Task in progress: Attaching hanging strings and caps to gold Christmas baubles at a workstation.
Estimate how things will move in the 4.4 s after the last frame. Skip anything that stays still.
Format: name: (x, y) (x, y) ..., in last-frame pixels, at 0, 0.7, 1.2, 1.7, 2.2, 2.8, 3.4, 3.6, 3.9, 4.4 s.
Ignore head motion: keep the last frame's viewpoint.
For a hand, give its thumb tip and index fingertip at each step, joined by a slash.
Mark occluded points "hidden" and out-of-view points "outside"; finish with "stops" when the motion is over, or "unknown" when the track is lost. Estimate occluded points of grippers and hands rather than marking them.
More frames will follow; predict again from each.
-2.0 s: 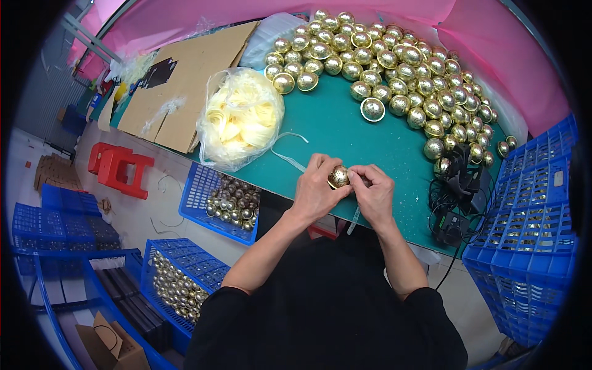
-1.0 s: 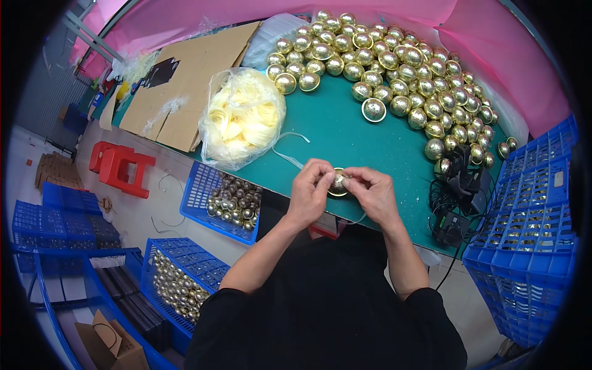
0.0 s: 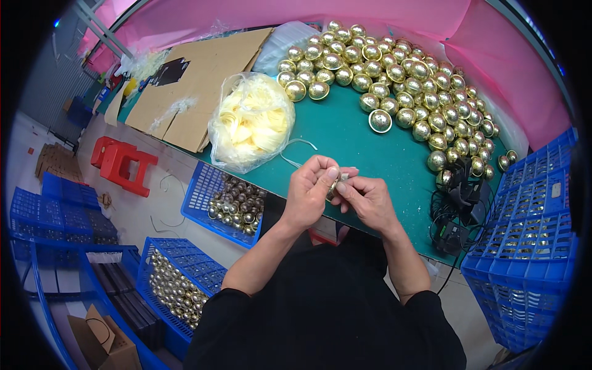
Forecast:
gold bauble: (333, 190) (335, 191) (337, 191) (337, 192) (347, 162) (404, 197) (341, 211) (340, 195) stops
sheer ribbon strip: (341, 178) (336, 178) (347, 172) (347, 174) (364, 180) (364, 191) (349, 188) (347, 180) stops
left hand: (342, 168)/(345, 171) (345, 176)/(347, 161) (344, 175)/(342, 152) (354, 183)/(355, 159) (367, 179)/(370, 173) (356, 190)/(359, 188) (355, 187)/(357, 188) (352, 182)/(352, 182) (354, 182)/(354, 182) (350, 177)/(356, 181)
right hand: (347, 184)/(342, 194) (346, 185)/(344, 200) (366, 172)/(367, 165) (359, 170)/(359, 171) (377, 187)/(367, 187) (371, 189)/(369, 182) (362, 183)/(362, 179) (361, 185)/(361, 181) (359, 183)/(359, 184) (358, 180)/(356, 176)

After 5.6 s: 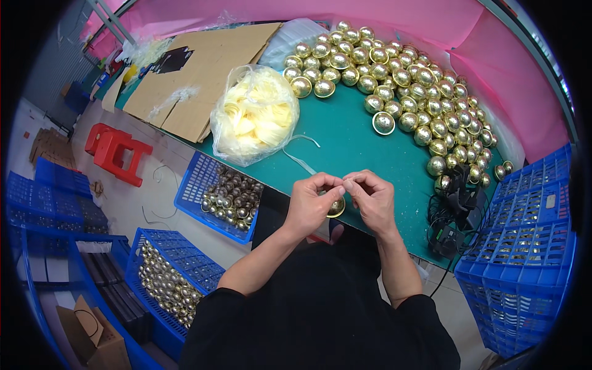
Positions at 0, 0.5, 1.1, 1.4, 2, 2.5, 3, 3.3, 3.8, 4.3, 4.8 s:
gold bauble: (334, 206) (323, 221) (222, 203) hidden hidden hidden hidden hidden hidden hidden hidden
sheer ribbon strip: (297, 160) (297, 160) (290, 153) (301, 165) (331, 151) (410, 156) (340, 187) (334, 201) (342, 205) (344, 211) (347, 182)
left hand: (350, 186)/(351, 184) (338, 196)/(339, 196) (224, 190)/(223, 187) (276, 185)/(281, 182) (281, 156)/(285, 162) (298, 145)/(299, 146) (347, 174)/(351, 181) (337, 176)/(340, 180) (348, 198)/(349, 201) (345, 183)/(345, 187) (352, 174)/(352, 183)
right hand: (353, 183)/(353, 178) (349, 184)/(347, 188) (305, 157)/(310, 152) (315, 164)/(317, 163) (403, 149)/(397, 150) (429, 155)/(424, 155) (353, 195)/(350, 197) (353, 211)/(351, 208) (349, 181)/(345, 182) (351, 188)/(347, 192) (361, 183)/(361, 180)

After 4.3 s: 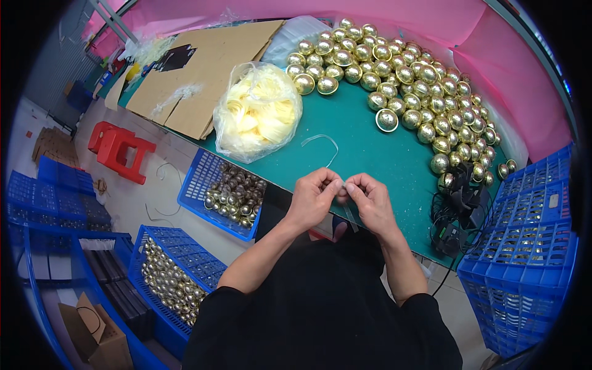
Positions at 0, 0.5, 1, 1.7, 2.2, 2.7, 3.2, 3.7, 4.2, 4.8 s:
gold bauble: (387, 120) (387, 120) (387, 120) (370, 171) (366, 177) (371, 181) (366, 175) (360, 177) (360, 178) (356, 183)
sheer ribbon strip: (347, 208) (350, 179) (378, 220) (381, 223) (384, 228) (384, 225) (385, 179) (381, 192) (372, 180) (364, 174)
left hand: (348, 180)/(347, 183) (355, 170)/(354, 180) (388, 135)/(386, 116) (383, 179)/(384, 157) (380, 189)/(381, 163) (378, 175)/(381, 172) (370, 159)/(371, 160) (369, 153)/(371, 154) (365, 153)/(368, 155) (368, 162)/(371, 163)
right hand: (354, 185)/(350, 189) (364, 180)/(363, 177) (392, 171)/(392, 170) (397, 172)/(396, 172) (389, 177)/(389, 173) (388, 177)/(387, 172) (400, 188)/(394, 182) (395, 198)/(384, 182) (383, 197)/(373, 177) (370, 181)/(363, 186)

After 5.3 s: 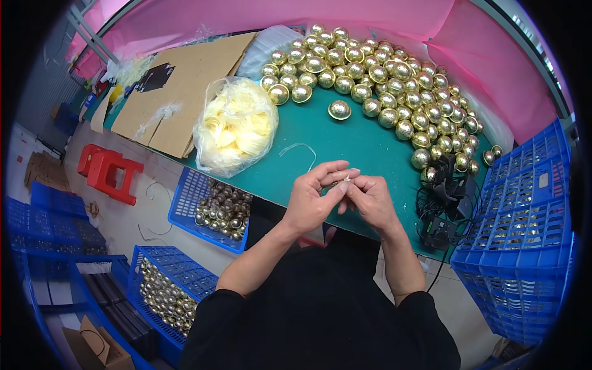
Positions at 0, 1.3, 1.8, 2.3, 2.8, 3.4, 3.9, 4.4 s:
gold bauble: hidden (333, 204) (349, 154) (390, 230) (338, 209) (339, 199) (338, 193) (340, 201)
sheer ribbon strip: (347, 180) (354, 171) (367, 186) (365, 201) (348, 186) (342, 180) (344, 178) (347, 178)
left hand: (351, 180)/(354, 163) (355, 178)/(358, 173) (367, 181)/(373, 175) (363, 198)/(367, 193) (354, 188)/(355, 187) (350, 183)/(350, 184) (348, 177)/(356, 176) (349, 180)/(353, 181)
right hand: (351, 182)/(344, 194) (366, 169)/(367, 173) (375, 190)/(362, 186) (379, 195)/(374, 191) (362, 185)/(363, 181) (354, 183)/(352, 184) (355, 180)/(353, 177) (359, 179)/(358, 178)

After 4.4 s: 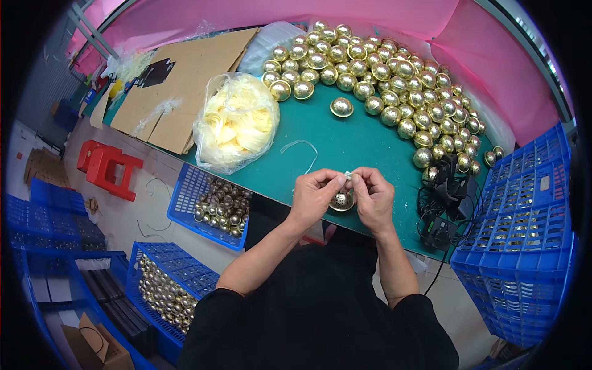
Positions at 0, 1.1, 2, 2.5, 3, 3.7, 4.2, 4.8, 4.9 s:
gold bauble: (341, 199) (331, 212) (227, 214) hidden hidden hidden hidden hidden hidden
gold bauble: (341, 107) (341, 107) (341, 107) (341, 107) (341, 107) (342, 108) (332, 180) stops
sheer ribbon strip: (348, 176) (348, 176) (218, 192) hidden hidden hidden hidden hidden hidden
sheer ribbon strip: (314, 151) (314, 151) (297, 184) (294, 213) (299, 186) (343, 218) (345, 224) stops
left hand: (350, 178)/(355, 179) (348, 187)/(350, 187) (227, 199)/(227, 196) (282, 183)/(282, 175) (311, 177)/(313, 186) (356, 119)/(350, 98) (348, 190)/(341, 168) (340, 177)/(340, 173) (338, 175)/(339, 174)
right hand: (360, 177)/(359, 176) (361, 181)/(359, 171) (300, 147)/(297, 137) (309, 168)/(309, 171) (318, 186)/(318, 181) (360, 167)/(360, 167) (352, 176)/(353, 173) (349, 179)/(348, 173) (348, 179)/(347, 172)

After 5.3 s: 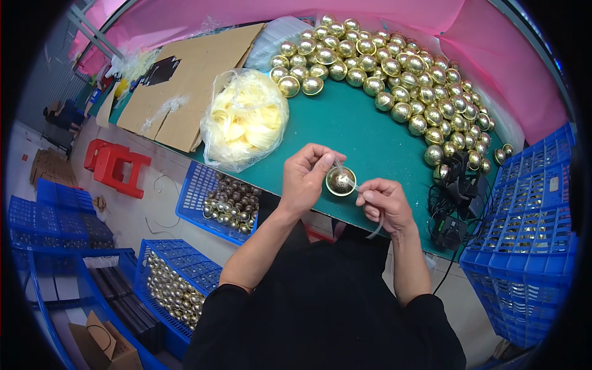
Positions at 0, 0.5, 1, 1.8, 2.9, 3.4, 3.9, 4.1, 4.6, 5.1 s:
gold bauble: (340, 180) (337, 185) (335, 193) (336, 190) (374, 155) (363, 249) (331, 211) (341, 183) (338, 195) (337, 193)
sheer ribbon strip: (377, 225) (342, 187) (343, 177) (344, 169) (369, 185) (354, 208) (346, 185) (339, 181) (343, 174) (342, 173)
left hand: (340, 155)/(343, 157) (344, 160)/(349, 163) (346, 173)/(351, 163) (347, 175)/(346, 157) (367, 203)/(376, 198) (352, 194)/(355, 191) (350, 188)/(352, 187) (348, 181)/(349, 180) (346, 176)/(351, 180) (346, 174)/(352, 173)
right hand: (373, 195)/(366, 185) (356, 190)/(349, 187) (350, 178)/(346, 187) (361, 168)/(361, 161) (373, 197)/(358, 185) (363, 191)/(363, 189) (359, 183)/(360, 178) (353, 185)/(353, 181) (352, 178)/(351, 181) (353, 177)/(350, 172)

